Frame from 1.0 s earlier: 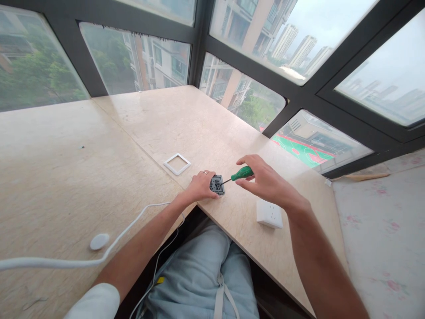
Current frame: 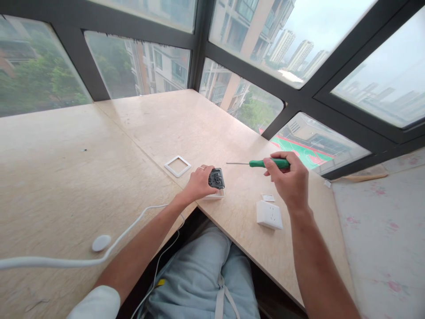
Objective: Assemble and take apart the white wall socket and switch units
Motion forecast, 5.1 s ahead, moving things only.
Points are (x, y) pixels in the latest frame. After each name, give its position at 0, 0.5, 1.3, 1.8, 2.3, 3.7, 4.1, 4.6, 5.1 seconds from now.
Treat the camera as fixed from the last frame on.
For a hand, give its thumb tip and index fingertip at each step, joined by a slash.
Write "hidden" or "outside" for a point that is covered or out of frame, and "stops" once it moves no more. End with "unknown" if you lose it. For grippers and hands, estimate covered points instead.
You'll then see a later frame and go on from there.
green-handled screwdriver: (258, 163) (240, 179) (237, 182) (231, 180) (226, 171) hidden hidden (228, 178) (228, 178)
dark grey switch mechanism: (216, 178) (194, 165) (192, 165) (196, 168) (201, 169) (198, 166) (202, 162) (209, 153) (206, 154)
open white mounting box: (214, 194) (214, 194) (214, 194) (214, 194) (214, 194) (214, 194) (214, 194) (215, 190) (199, 178)
left hand: (216, 190)/(216, 171) (191, 158)/(195, 165) (183, 162)/(197, 164) (186, 162)/(200, 169) (190, 157)/(201, 169) (193, 167)/(194, 162) (195, 163)/(196, 160) (222, 197)/(219, 181) (202, 185)/(203, 173)
right hand: (266, 159)/(269, 158) (244, 177)/(248, 176) (238, 187)/(241, 183) (233, 187)/(233, 182) (220, 166)/(220, 163) (204, 163)/(203, 162) (208, 160)/(208, 159) (217, 155)/(214, 153) (213, 158)/(209, 158)

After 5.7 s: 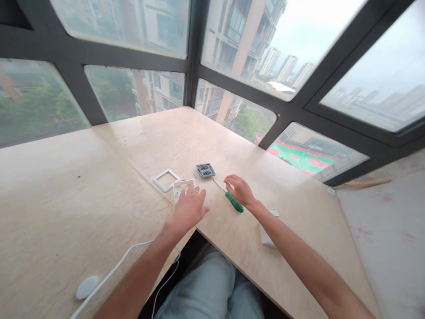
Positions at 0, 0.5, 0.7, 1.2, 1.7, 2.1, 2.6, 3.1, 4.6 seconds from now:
green-handled screwdriver: (229, 196) (229, 196) (229, 196) (229, 196) (229, 196) (229, 196) (229, 196) (229, 196) (386, 248)
small white switch rocker: (331, 191) (331, 191) (331, 191) (332, 188) (306, 181) (237, 166) (220, 173) stops
small white switch rocker: (274, 213) (274, 213) (274, 213) (274, 213) (274, 213) (274, 213) (274, 213) (253, 197) (229, 182)
left hand: (207, 208)/(205, 194) (257, 231)/(259, 225) (251, 226)/(253, 226) unknown
right hand: (228, 184)/(223, 184) (311, 204)/(303, 202) (324, 206)/(324, 202) (320, 193)/(323, 191) (306, 187)/(302, 183) (241, 178)/(236, 173) (269, 206)/(262, 198) (256, 201)/(258, 202) outside/(420, 245)

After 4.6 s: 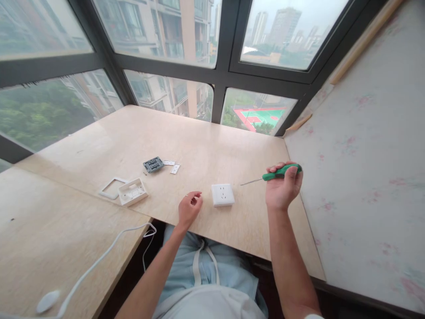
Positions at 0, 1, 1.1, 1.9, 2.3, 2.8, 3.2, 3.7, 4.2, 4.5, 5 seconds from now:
green-handled screwdriver: (270, 176) (257, 204) (257, 205) (251, 206) (245, 211) (240, 214) (237, 222) (235, 222) (239, 214) (233, 205) (226, 198)
white wall socket unit: (223, 194) (220, 195) (220, 195) (217, 196) (216, 196) (218, 195) (219, 195) (219, 197) (222, 199) (221, 200) (216, 202)
left hand: (200, 197)/(201, 194) (222, 203)/(212, 184) (222, 205)/(212, 185) (219, 204)/(211, 186) (216, 199)/(209, 187) (218, 199)/(214, 188) (222, 204)/(216, 187) (223, 209)/(218, 189) (229, 215)/(215, 184) (224, 219)/(207, 188) (219, 217)/(204, 188)
right hand: (294, 166)/(288, 166) (277, 197)/(274, 207) (276, 197)/(274, 207) (262, 201)/(259, 205) (250, 218)/(251, 213) (238, 217)/(236, 216) (236, 223)/(232, 222) (232, 222)/(228, 226) (231, 214)/(232, 211) (220, 213)/(231, 195) (215, 212)/(219, 189)

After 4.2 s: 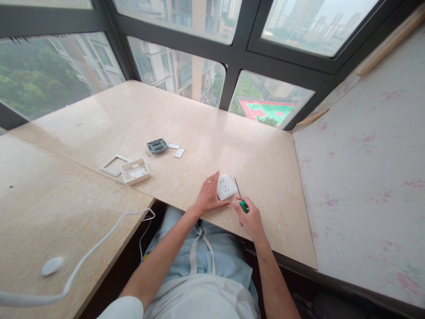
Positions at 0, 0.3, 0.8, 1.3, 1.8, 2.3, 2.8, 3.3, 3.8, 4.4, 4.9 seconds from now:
green-handled screwdriver: (242, 202) (237, 193) (230, 186) (225, 190) (221, 192) (220, 192) (222, 192) (230, 211) (231, 209) (232, 212) (232, 215)
white wall socket unit: (226, 187) (225, 187) (219, 189) (213, 190) (209, 191) (209, 193) (205, 193) (205, 187) (214, 187) stops
left hand: (231, 203)/(220, 171) (226, 205)/(212, 174) (222, 203)/(209, 174) (216, 200)/(206, 174) (217, 202)/(207, 174) (215, 204)/(208, 177) (209, 206)/(204, 179) (211, 198)/(199, 177) (216, 200)/(207, 177) stops
right hand: (234, 201)/(234, 199) (223, 200)/(236, 183) (219, 198)/(224, 176) (217, 199)/(217, 181) (220, 204)/(211, 182) (218, 206)/(211, 181) (215, 206)/(212, 186) (229, 212)/(221, 210) (230, 208)/(226, 214) (232, 211)/(231, 219) (232, 214)/(231, 221)

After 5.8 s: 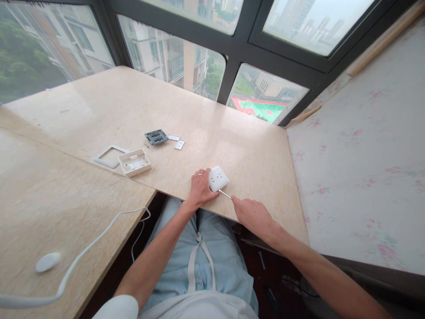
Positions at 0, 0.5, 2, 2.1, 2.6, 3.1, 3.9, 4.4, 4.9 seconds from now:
green-handled screwdriver: (236, 201) (244, 212) (240, 198) (241, 198) (235, 200) (234, 200) (233, 193) (232, 187) (233, 190)
white wall socket unit: (218, 179) (218, 179) (212, 175) (212, 175) (210, 174) (210, 173) (208, 169) (209, 171) (211, 172)
left hand: (218, 191)/(212, 171) (218, 190)/(213, 171) (213, 186)/(208, 163) (212, 186)/(208, 163) (211, 184)/(208, 163) (210, 183)/(207, 162) (213, 177)/(207, 158) (214, 180)/(207, 159) (214, 182)/(210, 161)
right hand: (238, 204)/(235, 203) (232, 203)/(227, 207) (233, 191)/(229, 197) (232, 191)/(229, 197) (230, 192)/(224, 195) (228, 191)/(223, 196) (227, 186)/(223, 192) (233, 187)/(233, 189) (232, 189)/(229, 193)

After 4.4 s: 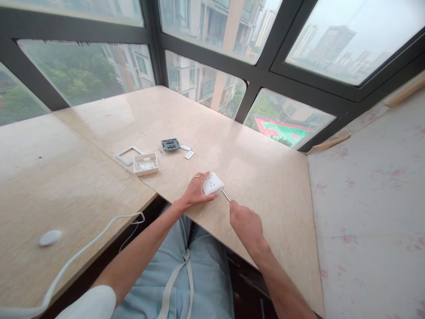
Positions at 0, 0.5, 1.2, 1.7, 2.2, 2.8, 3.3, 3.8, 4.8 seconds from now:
green-handled screwdriver: (232, 206) (233, 210) (234, 219) (229, 211) (230, 200) (229, 207) (245, 199) (234, 194) (229, 201)
white wall socket unit: (212, 184) (214, 187) (213, 187) (210, 181) (211, 180) (211, 182) (209, 187) (210, 188) (202, 192)
left hand: (214, 195)/(212, 172) (214, 198)/(214, 175) (213, 197)/(213, 175) (211, 191)/(211, 173) (213, 190)/(211, 174) (211, 193)/(212, 174) (208, 200)/(212, 176) (208, 197)/(208, 169) (206, 203)/(205, 167)
right hand: (233, 207)/(233, 210) (231, 209)/(229, 213) (228, 209)/(224, 212) (222, 199)/(220, 206) (229, 199)/(230, 203) (223, 192)/(223, 201) (241, 198)/(238, 194) (228, 192)/(228, 181) (202, 201)/(200, 190)

